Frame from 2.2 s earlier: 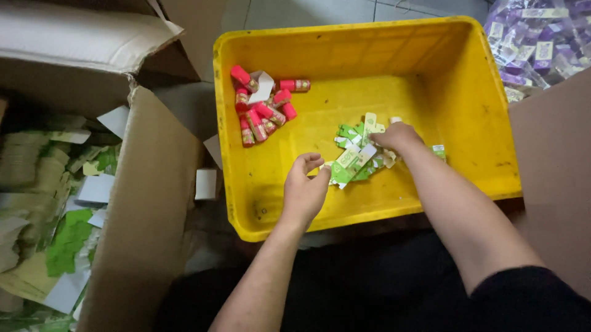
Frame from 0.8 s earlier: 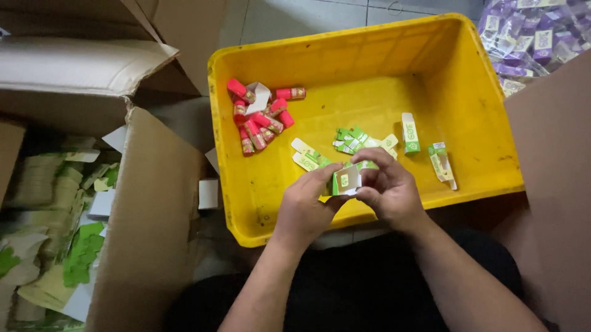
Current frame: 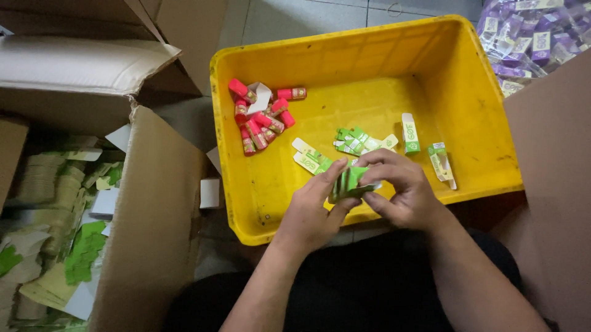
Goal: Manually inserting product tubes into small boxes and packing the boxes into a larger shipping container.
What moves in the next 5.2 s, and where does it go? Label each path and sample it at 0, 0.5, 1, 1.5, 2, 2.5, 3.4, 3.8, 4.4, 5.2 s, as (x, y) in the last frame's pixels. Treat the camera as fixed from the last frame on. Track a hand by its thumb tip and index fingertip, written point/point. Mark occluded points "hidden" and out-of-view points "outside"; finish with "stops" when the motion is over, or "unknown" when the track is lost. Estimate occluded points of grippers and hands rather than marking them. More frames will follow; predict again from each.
small green and cream product box: (351, 182) (359, 186) (353, 182) (353, 185) (357, 187) (341, 188) (339, 172) (399, 103) (390, 103) (390, 103)
small green and cream product box: (313, 158) (313, 158) (313, 158) (313, 158) (313, 158) (313, 158) (313, 158) (313, 158) (304, 162) (333, 169)
left hand: (357, 200)/(347, 162) (359, 196)/(369, 195) (352, 192)/(357, 196) (357, 194)/(350, 187) (361, 195)/(367, 186) (338, 200)/(341, 185) (340, 190)/(316, 169) (327, 176)/(307, 157) (287, 170)/(278, 166) (335, 190)/(339, 154)
right hand: (364, 196)/(358, 184) (382, 187)/(370, 178) (374, 198)/(370, 187) (362, 190)/(356, 186) (363, 195)/(352, 164) (352, 202)/(343, 166) (354, 192)/(365, 146) (393, 130)/(419, 109) (307, 179)/(320, 155) (333, 207)/(341, 159)

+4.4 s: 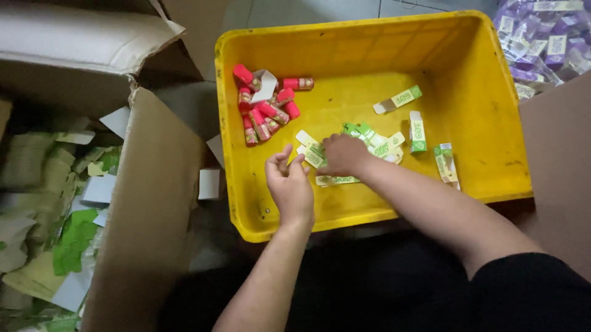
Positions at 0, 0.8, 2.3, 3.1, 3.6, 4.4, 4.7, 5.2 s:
small green and cream product box: (316, 153) (366, 165) (396, 200) (354, 169) (382, 175) (376, 181) stops
left hand: (299, 161)/(289, 156) (352, 185)/(357, 148) (363, 208)/(378, 184) (326, 155)/(316, 141) (359, 182)/(352, 151) (356, 187)/(353, 161) (355, 187)/(358, 164) (351, 185)/(351, 163)
right hand: (314, 171)/(328, 147) (349, 203)/(359, 153) (386, 199)/(389, 192) (353, 207)/(346, 182) (365, 178)/(370, 157) (371, 191)/(366, 190) (367, 187)/(361, 171) (372, 191)/(366, 183)

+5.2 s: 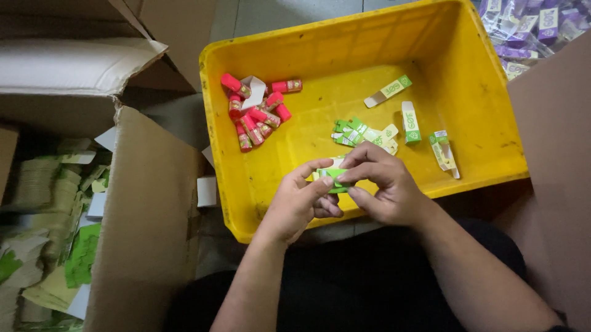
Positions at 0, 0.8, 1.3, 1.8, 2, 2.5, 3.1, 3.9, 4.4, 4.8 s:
small green and cream product box: (334, 178) (331, 155) (354, 157) (348, 157) (352, 162) (332, 139) (388, 88) (376, 69) stops
small green and cream product box: hidden hidden hidden hidden hidden hidden (360, 137) (343, 161) (332, 174) (348, 170)
left hand: (330, 184)/(332, 163) (344, 186)/(335, 149) (352, 190)/(352, 158) (347, 188)/(345, 166) (350, 192)/(347, 170) (318, 165)/(316, 156) (303, 161)/(296, 149) (345, 177)/(325, 141) (350, 191)/(336, 168) (355, 191)/(346, 157)
right hand: (346, 188)/(340, 181) (355, 173)/(358, 165) (355, 202)/(357, 161) (351, 200)/(351, 153) (362, 204)/(354, 156) (346, 162)/(354, 127) (371, 115)/(385, 104) (358, 174)/(346, 167) (356, 195)/(355, 139) (352, 181)/(357, 150)

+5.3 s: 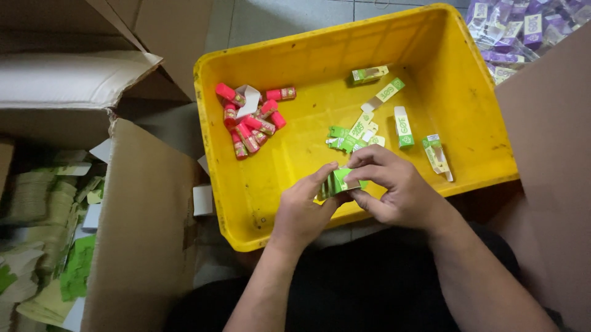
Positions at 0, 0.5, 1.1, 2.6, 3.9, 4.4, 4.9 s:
small green and cream product box: (343, 182) (347, 180) (351, 182) (331, 178) (346, 171) (342, 132) (359, 102)
small green and cream product box: (336, 180) (336, 180) (336, 180) (336, 180) (336, 180) (336, 180) (320, 188)
left hand: (349, 197)/(337, 163) (355, 193)/(351, 180) (356, 196)/(352, 186) (345, 183)/(343, 175) (352, 202)/(346, 177) (318, 169)/(284, 145) (281, 171)/(268, 155)
right hand: (349, 190)/(343, 182) (370, 180)/(358, 178) (363, 200)/(350, 188) (346, 186)/(350, 173) (355, 193)/(350, 156) (344, 151)/(350, 125) (339, 203)/(328, 173)

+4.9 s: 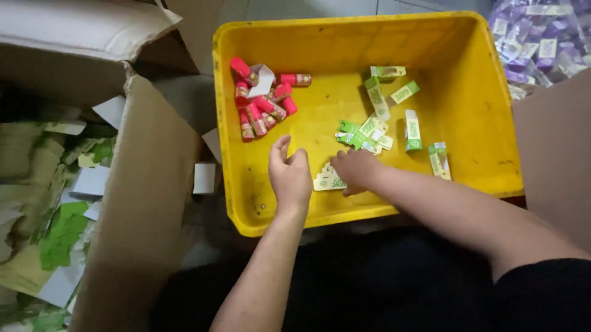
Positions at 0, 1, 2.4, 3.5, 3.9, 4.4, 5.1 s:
small green and cream product box: (332, 177) (362, 147) (373, 174) (378, 172) (377, 170) (369, 170) (366, 173)
left hand: (304, 153)/(289, 135) (350, 166)/(321, 126) (370, 198)/(369, 149) (388, 184)/(397, 183) (381, 179)/(388, 180) (375, 181)/(368, 165) (370, 184)/(373, 166)
right hand: (345, 194)/(337, 162) (352, 171)/(359, 159) (384, 157)/(374, 142) (391, 176)/(391, 166) (389, 193)/(389, 177) (383, 176)/(379, 172) (372, 175)/(375, 147)

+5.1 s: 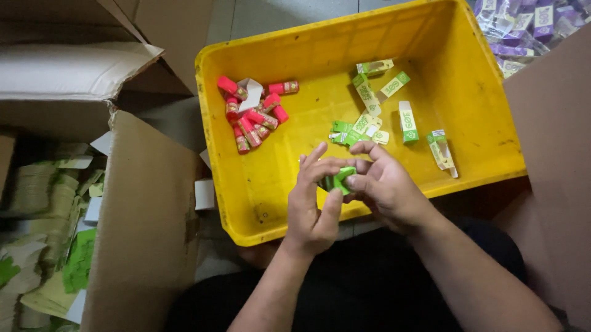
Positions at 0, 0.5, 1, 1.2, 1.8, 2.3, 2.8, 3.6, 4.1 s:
small green and cream product box: (340, 179) (336, 183) (342, 175) (338, 168) (345, 104) (330, 98) stops
small green and cream product box: (321, 176) (321, 176) (321, 176) (321, 176) (321, 176) (315, 184) (322, 160) (299, 145) (319, 158)
left hand: (337, 191)/(340, 173) (329, 186)/(335, 180) (346, 185)/(339, 174) (347, 183)/(334, 160) (309, 158)/(278, 140) (278, 162)/(269, 149) (315, 176)/(304, 136) (308, 161)/(306, 137) (330, 186)/(315, 138)
right hand: (348, 180)/(351, 152) (341, 196)/(333, 156) (350, 182)/(338, 142) (351, 164)/(340, 141) (337, 131)/(352, 111) (337, 193)/(324, 168) (342, 132)/(341, 132) (330, 163)/(328, 128) (324, 175)/(320, 137)

